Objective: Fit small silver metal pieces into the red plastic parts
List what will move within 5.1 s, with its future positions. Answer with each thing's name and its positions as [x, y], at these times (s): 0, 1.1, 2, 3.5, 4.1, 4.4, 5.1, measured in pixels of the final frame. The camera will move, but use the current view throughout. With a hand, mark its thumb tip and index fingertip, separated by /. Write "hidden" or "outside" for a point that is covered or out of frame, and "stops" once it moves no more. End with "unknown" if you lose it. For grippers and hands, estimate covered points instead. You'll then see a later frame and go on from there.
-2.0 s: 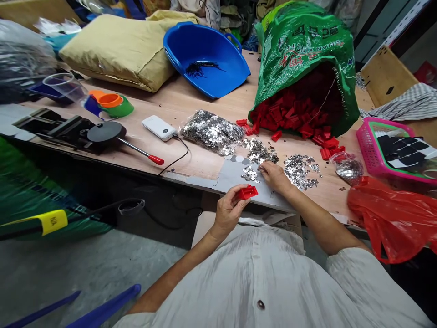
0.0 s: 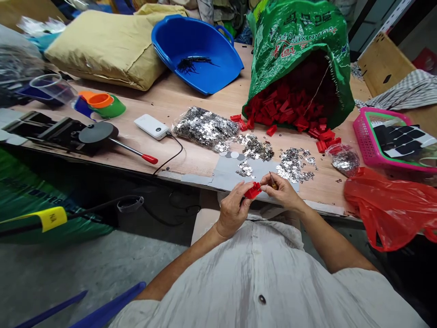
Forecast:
red plastic part: [253, 190] [258, 204] [251, 191] [259, 188] [260, 188] [254, 189] [252, 187]
small yellow-handled screwdriver: [272, 180] [274, 198] hidden [276, 185] [276, 184] [266, 183] [262, 192]
left hand: [253, 197]/[256, 185] [255, 208]/[258, 197] [250, 194]/[250, 183] [266, 194]/[263, 181] [265, 194]/[261, 182] [260, 195]/[258, 185] [255, 194]/[260, 184]
right hand: [261, 186]/[263, 185] [268, 205]/[267, 198] [282, 165]/[279, 165] [266, 185]/[267, 184] [269, 188]/[269, 186] [267, 190]/[262, 182] [264, 194]/[257, 193]

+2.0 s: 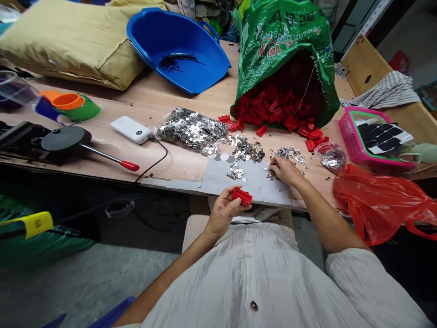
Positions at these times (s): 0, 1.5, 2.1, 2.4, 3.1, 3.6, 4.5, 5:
red plastic part: [242, 196] [250, 191] [252, 192] [246, 193] [243, 190] [242, 190] [247, 197] [243, 196]
small yellow-handled screwdriver: hidden [268, 187] [267, 187] [258, 186] [254, 195] [251, 195] [259, 196] [258, 190]
left hand: [241, 199]/[240, 188] [257, 198]/[254, 184] [257, 198]/[252, 186] [251, 199]/[249, 189] [246, 197]/[251, 187] [246, 196]/[249, 189] [244, 191]/[247, 193] [238, 193]/[238, 197]
right hand: [273, 167]/[270, 167] [258, 188]/[258, 187] [260, 192]/[260, 189] [258, 193]/[253, 185] [256, 197]/[249, 196] [254, 197]/[248, 196] [257, 201]/[248, 191] [260, 192]/[253, 192]

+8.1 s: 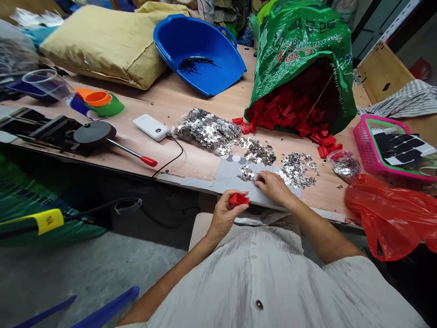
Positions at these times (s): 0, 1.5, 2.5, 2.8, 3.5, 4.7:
red plastic part: [239, 199] [243, 200] [250, 197] [251, 198] [252, 203] [254, 201]
small yellow-handled screwdriver: hidden hidden [263, 192] [265, 191] [262, 195] [272, 193]
left hand: [249, 205]/[241, 196] [251, 204]/[244, 195] [256, 203]/[251, 186] [257, 202]/[253, 187] [256, 206]/[251, 191] [258, 203]/[256, 191]
right hand: [257, 183]/[258, 184] [273, 172]/[271, 174] [260, 192]/[259, 193] [261, 193]/[260, 194] [263, 195]/[257, 197] [261, 197]/[262, 199]

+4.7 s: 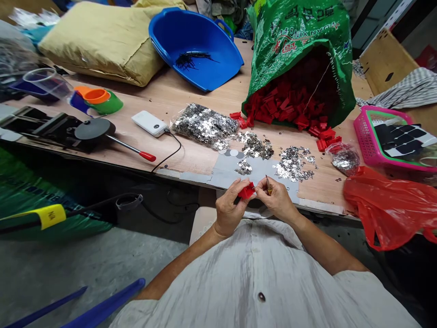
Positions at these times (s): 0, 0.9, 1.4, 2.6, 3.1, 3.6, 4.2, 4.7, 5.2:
red plastic part: [247, 191] [249, 194] [251, 192] [251, 196] [245, 190] [241, 182] [250, 185] stops
small yellow-handled screwdriver: [268, 185] [270, 186] [273, 184] [269, 189] hidden hidden [272, 177] stops
left hand: [253, 195]/[251, 183] [257, 199]/[253, 187] [257, 199]/[253, 186] [259, 202]/[255, 190] [249, 196]/[245, 184] [241, 183]/[240, 173] [257, 191]/[251, 180] stops
right hand: [256, 189]/[258, 192] [256, 191]/[262, 190] [261, 185]/[264, 188] [257, 192]/[261, 190] [265, 182]/[266, 178] [275, 166]/[274, 167] [257, 177]/[256, 177] stops

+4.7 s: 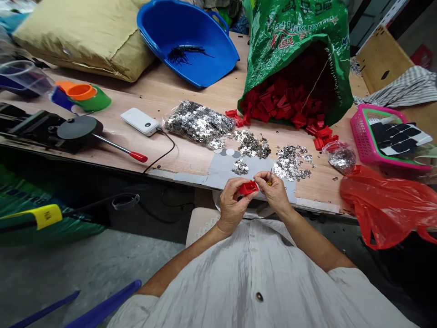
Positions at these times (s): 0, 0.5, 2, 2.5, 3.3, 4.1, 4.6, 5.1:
small yellow-handled screwdriver: [270, 178] [270, 179] hidden hidden hidden [263, 181] [266, 183] [260, 185]
left hand: [256, 193]/[251, 182] [256, 193]/[251, 182] [257, 196]/[254, 186] [253, 195]/[249, 185] [252, 195]/[246, 185] [256, 197]/[251, 187] [256, 199]/[250, 189] [246, 190]/[250, 179]
right hand: [255, 178]/[255, 179] [255, 178]/[255, 179] [260, 178]/[257, 176] [268, 173]/[264, 174] [267, 176]/[267, 177] [252, 187]/[252, 183] [254, 189]/[258, 188] [261, 188]/[253, 184]

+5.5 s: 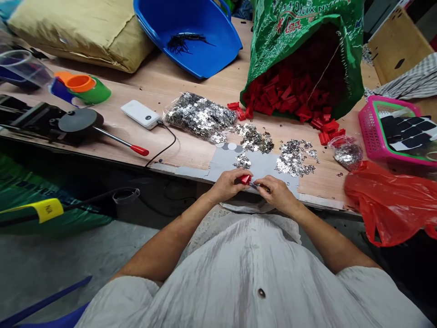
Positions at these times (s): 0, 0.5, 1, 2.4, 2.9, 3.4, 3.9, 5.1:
red plastic part: [246, 179] [245, 180] [245, 182] [249, 192] [243, 198] hidden hidden hidden
handful of red plastic parts: [329, 131] [329, 131] [329, 131] [329, 131] [329, 131] [329, 131] [321, 130] [283, 132]
left hand: [250, 186]/[254, 178] [250, 187]/[252, 179] [251, 189]/[251, 181] [246, 183]/[247, 188] [244, 194]/[240, 197] [241, 198]/[232, 197] [239, 198]/[230, 198] [238, 198]/[228, 199]
right hand: [259, 188]/[253, 185] [259, 187]/[253, 187] [258, 186]/[252, 183] [258, 189]/[247, 188] [281, 162]/[279, 157] [325, 131]/[340, 120] [317, 141]/[323, 127] [312, 137]/[302, 134]

